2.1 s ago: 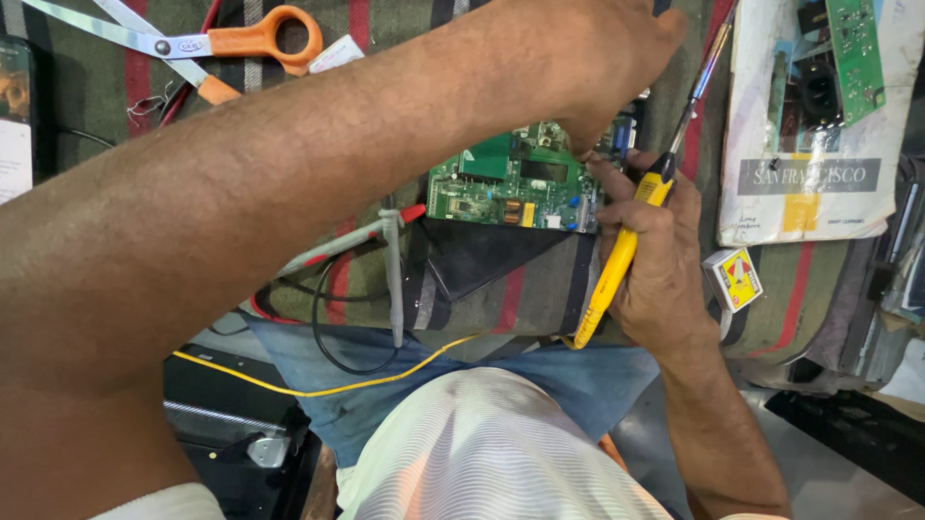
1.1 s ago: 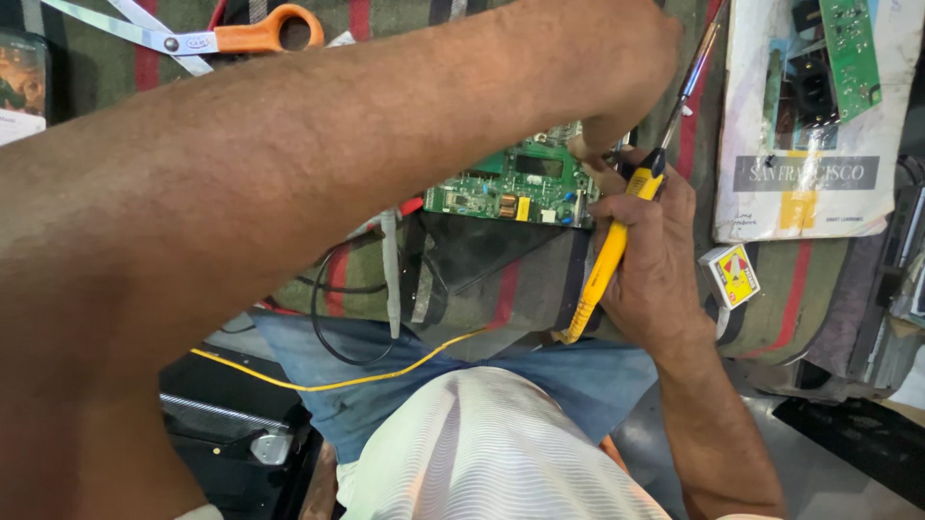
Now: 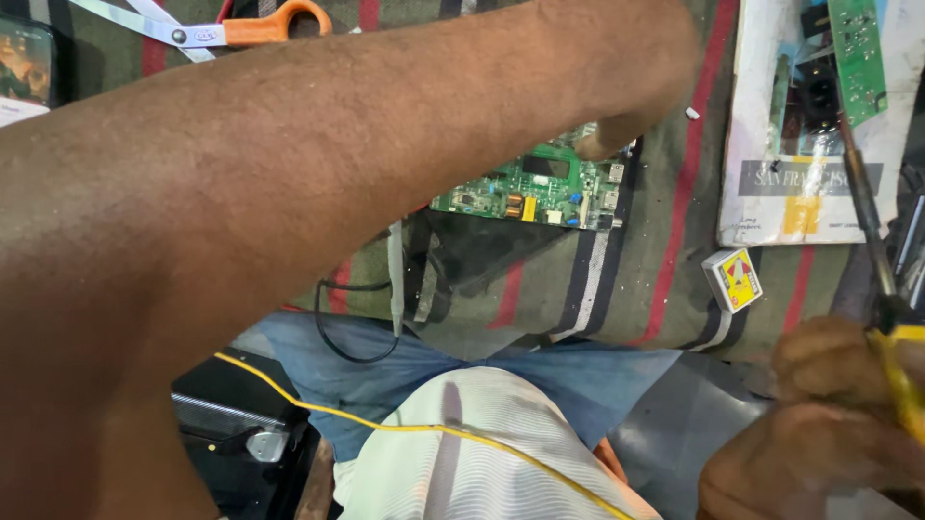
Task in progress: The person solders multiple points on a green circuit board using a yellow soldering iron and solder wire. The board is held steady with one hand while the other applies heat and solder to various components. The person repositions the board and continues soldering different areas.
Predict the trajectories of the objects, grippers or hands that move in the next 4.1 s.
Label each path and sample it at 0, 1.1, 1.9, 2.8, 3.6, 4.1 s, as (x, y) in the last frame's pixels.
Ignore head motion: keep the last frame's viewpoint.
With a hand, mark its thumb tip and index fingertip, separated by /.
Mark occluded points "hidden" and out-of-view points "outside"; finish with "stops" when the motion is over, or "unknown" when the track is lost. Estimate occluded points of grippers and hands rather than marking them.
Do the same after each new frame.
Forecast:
yellow soldering iron: (896, 354) (805, 310) (792, 294) (794, 295) (791, 293) (799, 292)
right hand: (816, 426)/(819, 408) (798, 311)/(810, 288) (777, 290)/(785, 285) (778, 297)/(781, 284) (777, 293)/(790, 272) (787, 299)/(793, 284)

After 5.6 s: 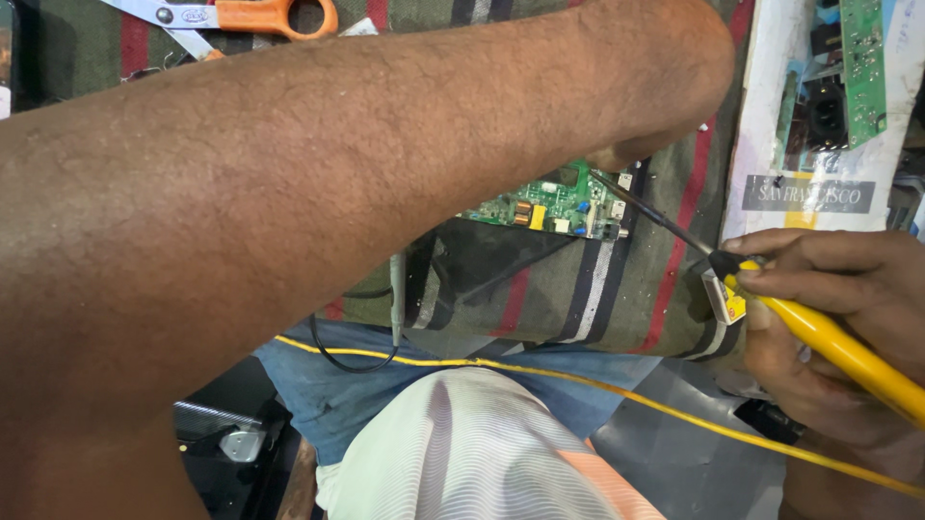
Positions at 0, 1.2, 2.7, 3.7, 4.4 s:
yellow soldering iron: (766, 290) (777, 290) (786, 284) (881, 226) (660, 105)
large green circuit board with ports: hidden (548, 186) (549, 184) (528, 157) (548, 123)
right hand: (754, 294)/(756, 283) (771, 301)/(782, 287) (765, 274)/(761, 271) (821, 234)/(845, 221) (634, 144)/(635, 96)

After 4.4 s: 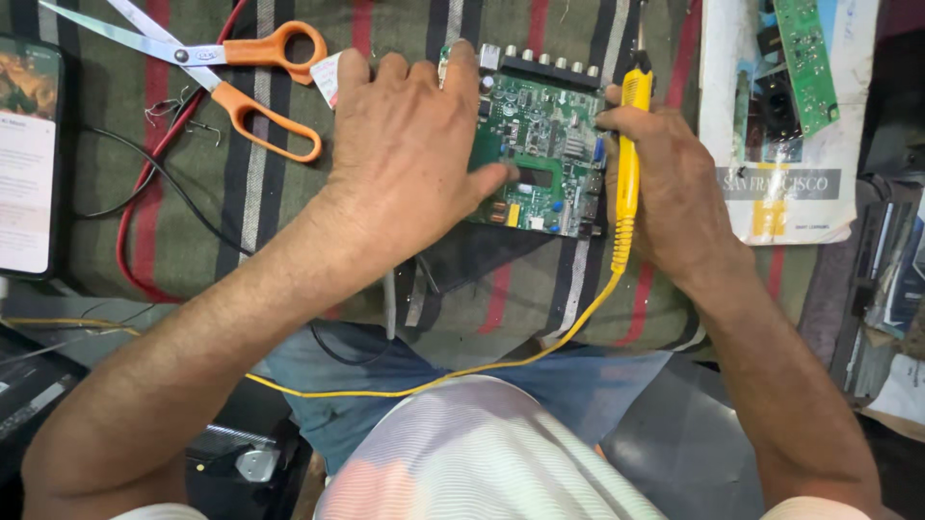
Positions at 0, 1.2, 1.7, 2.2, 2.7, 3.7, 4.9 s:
yellow soldering iron: (632, 123) (639, 120) (671, 237) (674, 268) (629, 265) (623, 264) (806, 293)
large green circuit board with ports: (529, 144) (519, 118) (559, 178) (545, 171) (532, 168) (531, 172) (573, 164)
black flat sheet: (477, 254) hidden (395, 64) (422, 100) stops
left hand: (497, 175)/(447, 73) (485, 92)/outside (528, 134)/(594, 71) (477, 239)/(454, 198) (474, 241)/(447, 206) (474, 235)/(460, 222) (519, 225)/(503, 204)
right hand: (613, 160)/(606, 116) (580, 187)/(619, 121) (595, 266)/(643, 239) (635, 279)/(642, 255) (607, 279)/(599, 250) (602, 287)/(592, 239) (875, 301)/(806, 297)

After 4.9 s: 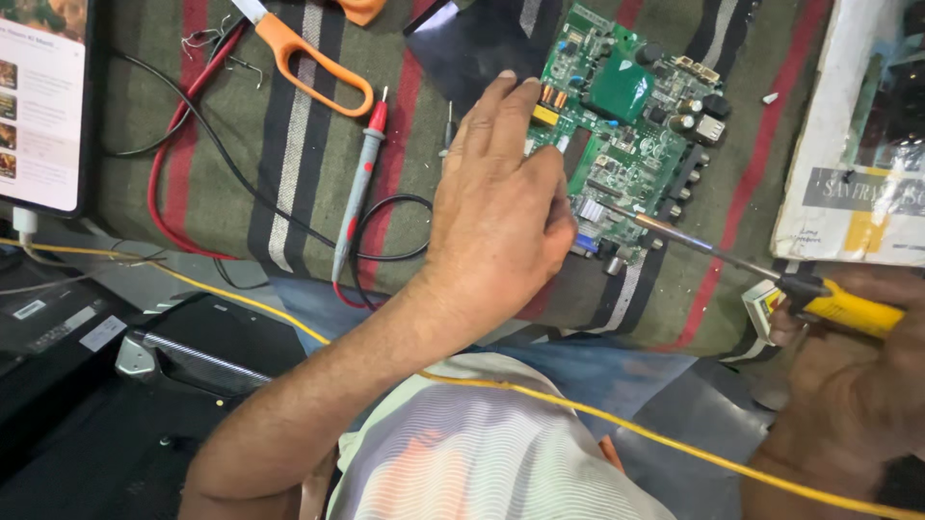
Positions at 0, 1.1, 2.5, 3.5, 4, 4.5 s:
yellow soldering iron: (838, 305) (794, 322) (785, 319) stops
large green circuit board with ports: (624, 142) (638, 147) (641, 149) (644, 150) stops
left hand: (556, 201)/(543, 176) (570, 215)/(560, 179) (580, 229)/(565, 182) (581, 227)/(570, 178) (586, 231)/(572, 181) (590, 237)/(575, 178)
right hand: (912, 322)/(838, 308) (797, 350)/(805, 313) (789, 348)/(792, 314) (788, 347)/(787, 314) (780, 337)/(786, 312) (788, 349)/(786, 310)

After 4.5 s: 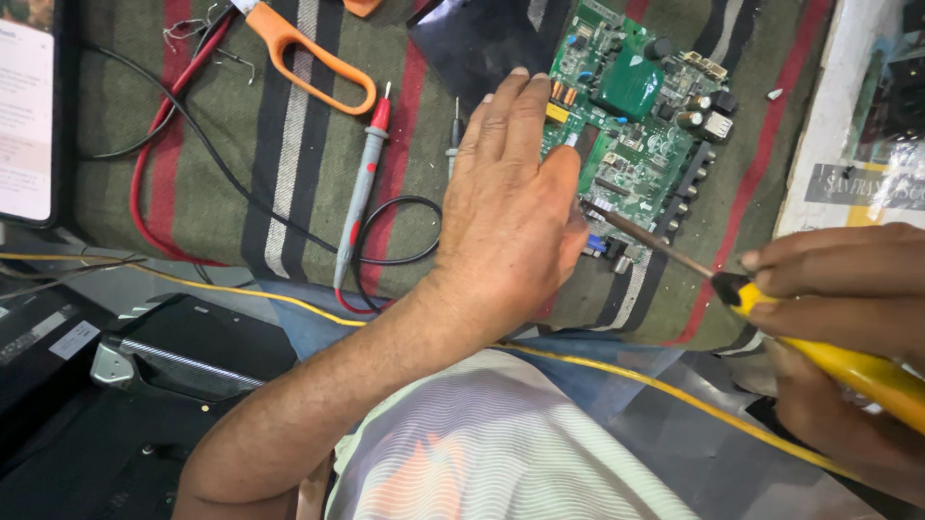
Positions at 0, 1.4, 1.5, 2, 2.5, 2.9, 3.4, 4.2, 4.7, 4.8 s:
yellow soldering iron: (769, 311) (758, 315) (757, 315) (784, 327) (787, 228) (788, 167) (810, 215) (824, 225) (841, 207) (841, 207)
small red and white box: hidden hidden hidden hidden outside outside outside (579, 174) (601, 183) (600, 184)
left hand: (576, 228)/(561, 169) (570, 221)/(558, 172) (570, 221)/(557, 172) (563, 208)/(555, 163) (297, 42)/(282, 14) outside (539, 16)/outside (591, 193)/(610, 161) (611, 213)/(628, 182) (613, 214)/(627, 184)

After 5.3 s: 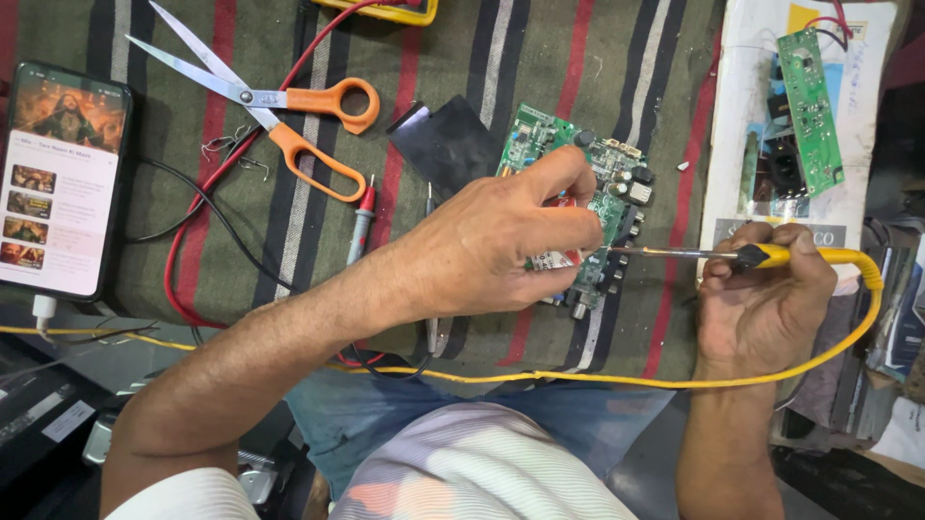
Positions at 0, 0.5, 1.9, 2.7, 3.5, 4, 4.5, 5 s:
yellow soldering iron: (776, 256) (782, 260) (769, 335) (774, 335) (777, 338) (781, 342) (777, 343) (772, 374)
small red and white box: (555, 248) (546, 238) (489, 176) (496, 178) stops
left hand: (573, 270)/(580, 247) (564, 251)/(569, 225) (517, 191)/(495, 160) (522, 189)/(499, 160) (524, 191)/(502, 160) (520, 190)/(499, 161) (522, 188)/(504, 158) (522, 191)/(508, 160)
right hand: (802, 250)/(775, 258) (820, 256)/(787, 259) (829, 332)/(773, 338) (841, 339)/(777, 339) (841, 344)/(782, 339) (844, 342)/(783, 340) (837, 344)/(782, 349) (807, 369)/(800, 366)

